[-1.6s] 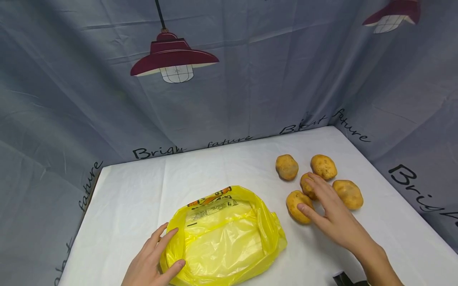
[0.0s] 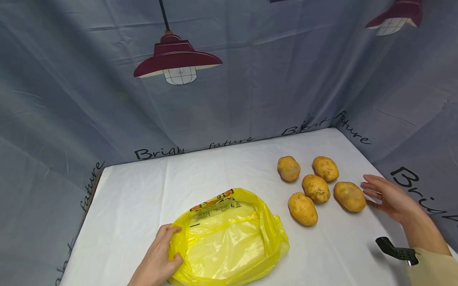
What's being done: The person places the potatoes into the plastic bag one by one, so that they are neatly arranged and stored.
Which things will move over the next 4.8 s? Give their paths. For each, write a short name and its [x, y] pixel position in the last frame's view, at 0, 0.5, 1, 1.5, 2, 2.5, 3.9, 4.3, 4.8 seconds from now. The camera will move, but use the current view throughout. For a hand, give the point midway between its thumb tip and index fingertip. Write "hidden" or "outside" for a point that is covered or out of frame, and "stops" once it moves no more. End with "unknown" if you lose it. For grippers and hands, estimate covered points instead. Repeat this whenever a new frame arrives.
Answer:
yellow-brown potato: [349, 196] [348, 196] [346, 197] [351, 197] [344, 191] [315, 189] [243, 216] stops
right hand: [367, 177] [347, 183] [343, 189] [348, 188] [338, 182] [309, 182] [238, 218] [240, 223] [241, 220]

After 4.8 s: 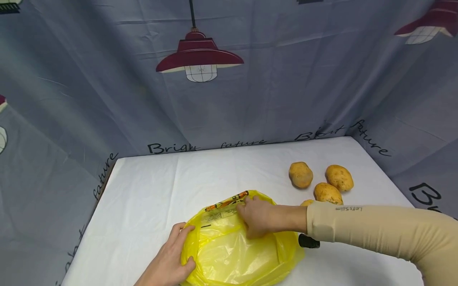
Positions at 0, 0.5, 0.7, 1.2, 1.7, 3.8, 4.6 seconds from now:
right hand: [251, 223] [253, 218] [252, 219] [249, 220] [252, 215] [379, 182] [346, 167]

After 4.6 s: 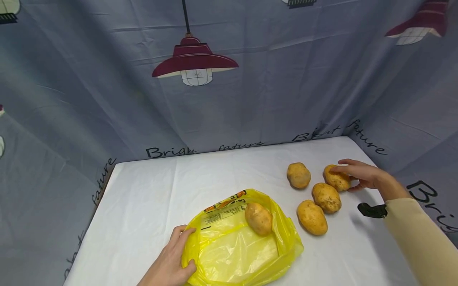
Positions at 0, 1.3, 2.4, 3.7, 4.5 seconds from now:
yellow potato: [337, 177] [326, 170] [252, 209] [233, 227] hidden
right hand: [343, 166] [317, 166] [246, 208] [228, 228] [229, 227]

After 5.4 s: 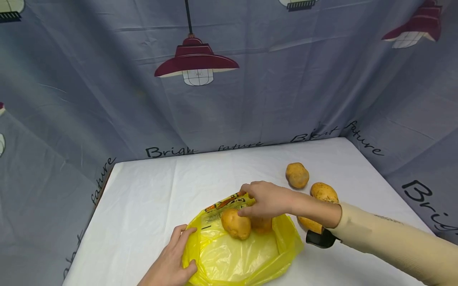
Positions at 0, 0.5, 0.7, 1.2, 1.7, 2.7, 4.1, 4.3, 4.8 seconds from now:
speckled yellow potato: [324, 196] [324, 196] [324, 196] [324, 196] [324, 196] [325, 197] [307, 190] [291, 193] [259, 208]
right hand: [245, 205] [272, 192] [283, 186] [315, 183] [353, 179] [323, 189] [302, 184] [286, 191] [254, 207]

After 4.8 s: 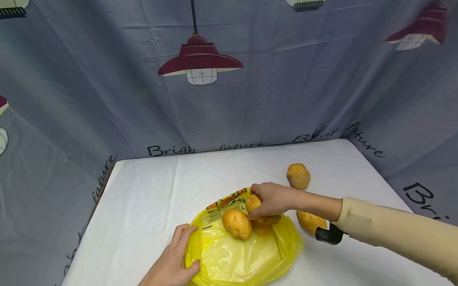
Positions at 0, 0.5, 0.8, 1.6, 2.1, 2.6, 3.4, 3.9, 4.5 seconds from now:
speckled yellow potato: [262, 210] [228, 221] [213, 238] [209, 238] [210, 234] stops
right hand: [256, 208] [224, 223] [209, 240] [206, 242] [208, 239] [207, 240] [210, 238] [215, 216] [247, 201]

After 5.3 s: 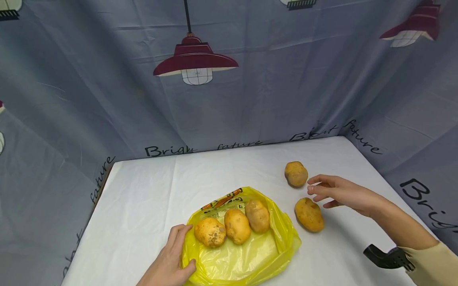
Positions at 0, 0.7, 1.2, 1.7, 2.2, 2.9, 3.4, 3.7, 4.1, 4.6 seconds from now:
oblong yellow potato: [309, 214] [309, 214] [309, 214] [309, 214] [304, 216] [310, 209] [314, 208] [313, 206] [298, 207] [273, 214]
right hand: [313, 188] [336, 195] [337, 198] [320, 202] [300, 211] [314, 199] [316, 197] [313, 197] [299, 198] [273, 206]

